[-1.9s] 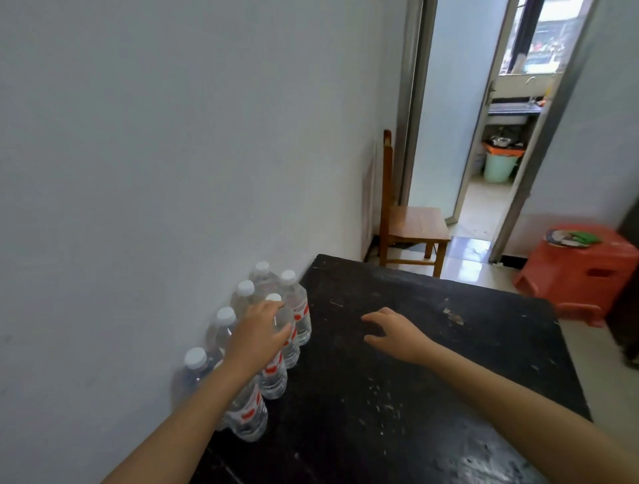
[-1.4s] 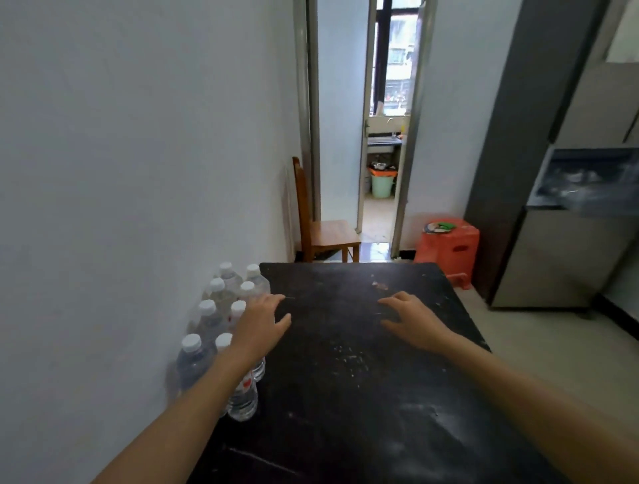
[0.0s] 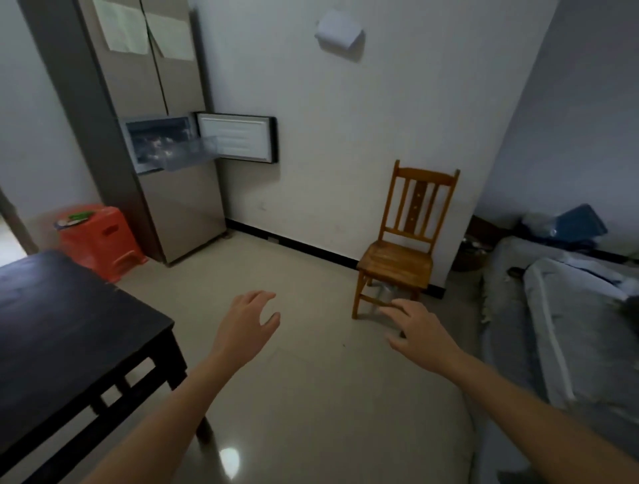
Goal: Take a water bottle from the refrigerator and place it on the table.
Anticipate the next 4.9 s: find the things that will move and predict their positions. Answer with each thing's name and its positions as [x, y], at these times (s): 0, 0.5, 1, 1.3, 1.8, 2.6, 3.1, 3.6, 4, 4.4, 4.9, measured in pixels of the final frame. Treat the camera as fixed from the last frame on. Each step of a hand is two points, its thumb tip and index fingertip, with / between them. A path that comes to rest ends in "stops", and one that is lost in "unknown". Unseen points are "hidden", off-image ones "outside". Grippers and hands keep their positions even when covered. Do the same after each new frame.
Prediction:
left hand: [277, 308]/[273, 287] [318, 252]/[313, 240] [381, 215]/[375, 205] [383, 190]/[376, 182] [346, 191]/[338, 184] [303, 155]/[296, 150] [281, 145]/[275, 141] [243, 130]/[236, 127] [231, 139]/[225, 137] [215, 134]/[210, 131] [196, 146]/[191, 144]
right hand: [382, 330]/[377, 300] [413, 269]/[407, 249] [447, 226]/[447, 214] [442, 199]/[438, 186] [398, 188]/[390, 178] [342, 157]/[337, 152] [310, 149]/[303, 143] [277, 136]/[270, 126] [261, 138]/[254, 129] [238, 133]/[232, 125] [219, 139]/[213, 133]

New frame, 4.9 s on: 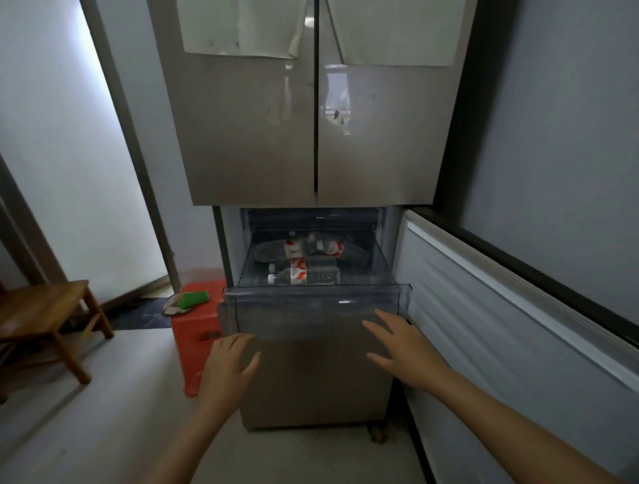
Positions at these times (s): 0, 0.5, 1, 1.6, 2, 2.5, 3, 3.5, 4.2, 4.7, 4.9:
clear water bottle with red label: [305, 276] [305, 276] [305, 276] [303, 278] [305, 273] [341, 264] [335, 267] [337, 264] [271, 201] [188, 281] [196, 295]
clear water bottle with red label: [285, 250] [285, 250] [285, 250] [285, 250] [285, 250] [285, 250] [292, 259] [290, 267] [183, 225] [89, 352] [103, 374]
left hand: [255, 356]/[252, 339] [267, 277]/[264, 277] [263, 275]/[261, 279] [261, 277]/[257, 282] [261, 270]/[261, 275] [295, 258]/[287, 240] [295, 262]/[292, 239] [301, 266]/[286, 254] [210, 220]/[181, 208] [126, 329]/[82, 329] [140, 345]/[103, 350]
right hand: [364, 350]/[361, 314] [317, 277]/[321, 262] [307, 273]/[305, 256] [298, 286]/[294, 262] [304, 278]/[305, 261] [329, 264]/[346, 252] [325, 265]/[340, 255] [326, 263]/[342, 253] [265, 214]/[270, 188] [182, 292]/[174, 270] [191, 305]/[183, 285]

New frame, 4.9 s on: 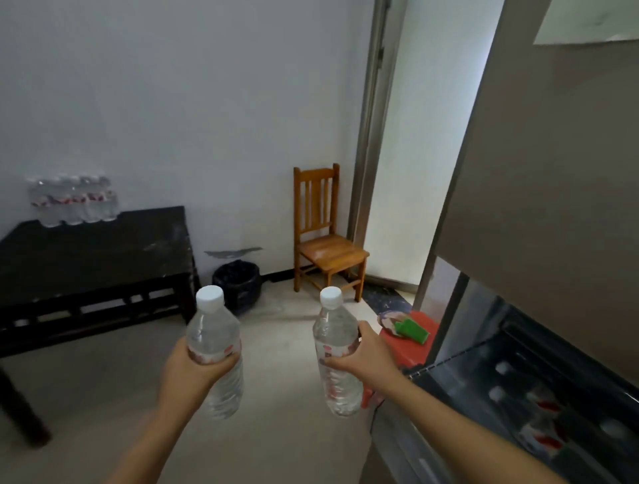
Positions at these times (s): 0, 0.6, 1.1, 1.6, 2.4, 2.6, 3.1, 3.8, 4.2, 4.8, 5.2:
clear water bottle with red label: [337, 352] [284, 406] outside outside outside outside outside outside outside outside outside
clear water bottle with red label: [216, 352] outside outside hidden hidden hidden hidden outside outside outside outside
left hand: [245, 357]/[221, 338] outside/[70, 483] outside unknown
right hand: [316, 361]/[340, 330] [262, 422]/[280, 380] outside/[80, 471] outside outside outside outside outside outside outside outside

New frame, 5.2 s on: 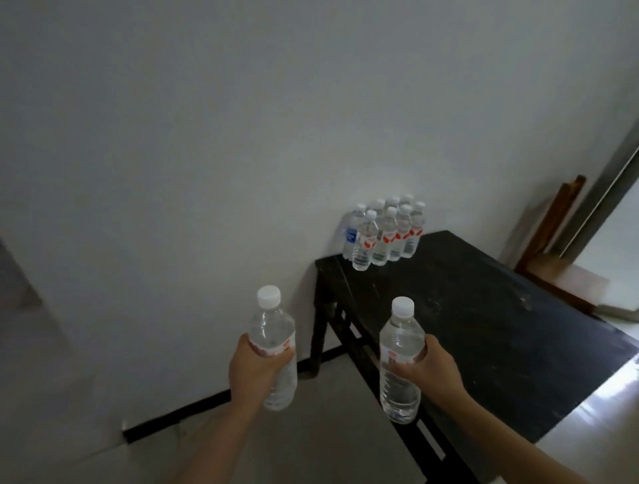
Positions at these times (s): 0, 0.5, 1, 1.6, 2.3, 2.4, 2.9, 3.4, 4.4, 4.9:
clear water bottle with red label: [401, 360] [444, 305] [435, 283] [432, 276] [433, 277] [432, 279] [428, 273] [400, 247] stops
clear water bottle with red label: [274, 348] [351, 284] [361, 262] [372, 265] [373, 255] stops
left hand: [294, 350]/[270, 340] [372, 281]/[356, 273] [375, 258]/[365, 251] [386, 259]/[376, 255] [384, 253]/[374, 225] [377, 253]/[382, 226] [387, 249]/[379, 231] [393, 242]/[376, 232] [365, 253]/[356, 234] [353, 231]/[348, 223]
right hand: [382, 365]/[408, 340] [431, 302]/[449, 290] [422, 276]/[438, 273] [420, 269]/[438, 265] [423, 272]/[439, 267] [422, 273]/[438, 270] [419, 268]/[435, 264] [392, 244]/[405, 239] [411, 251]/[421, 245] [415, 248]/[424, 233]

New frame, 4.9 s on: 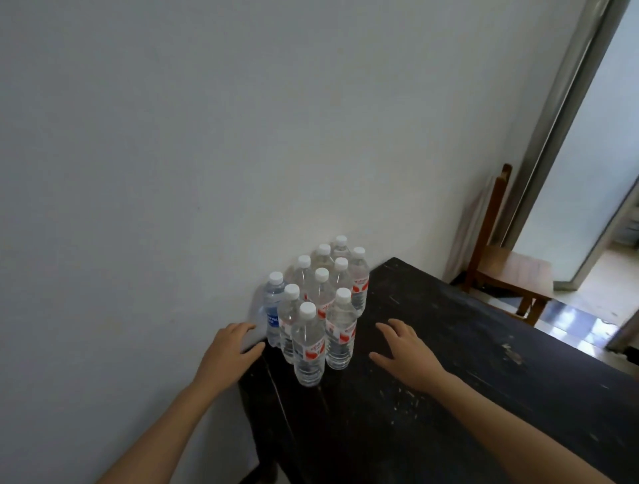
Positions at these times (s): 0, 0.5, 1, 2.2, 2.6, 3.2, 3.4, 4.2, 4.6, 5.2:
left hand: [263, 341]/[254, 322] [258, 297]/[274, 288] [349, 453]/[390, 429] unknown
right hand: [367, 350]/[375, 315] [363, 356]/[384, 322] outside unknown

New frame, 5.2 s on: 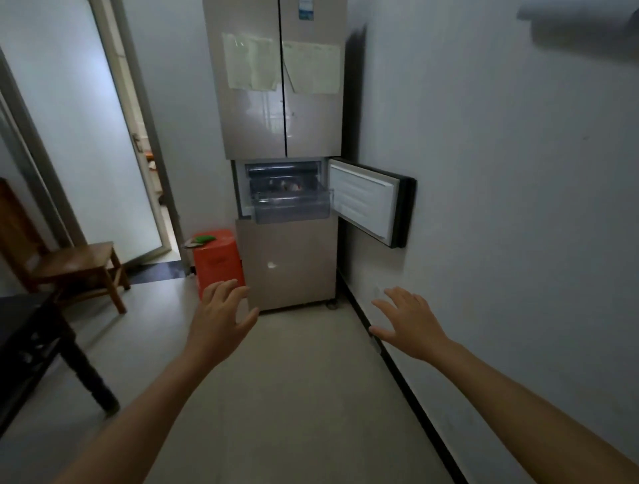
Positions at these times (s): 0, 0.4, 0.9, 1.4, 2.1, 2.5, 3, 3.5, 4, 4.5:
left hand: [258, 310]/[246, 292] [244, 264]/[235, 250] [269, 227]/[262, 229] [293, 199]/[284, 196] [273, 185]/[269, 180] [278, 180]/[272, 183] [278, 192]/[275, 195] [277, 191]/[277, 199] [276, 196]/[275, 202] [276, 190]/[271, 202]
right hand: [373, 337]/[381, 314] [342, 283]/[340, 260] [338, 235]/[340, 221] [334, 205]/[334, 194] [303, 184]/[304, 177] [299, 182]/[300, 177] [295, 187]/[295, 182] [294, 191]/[295, 185] stops

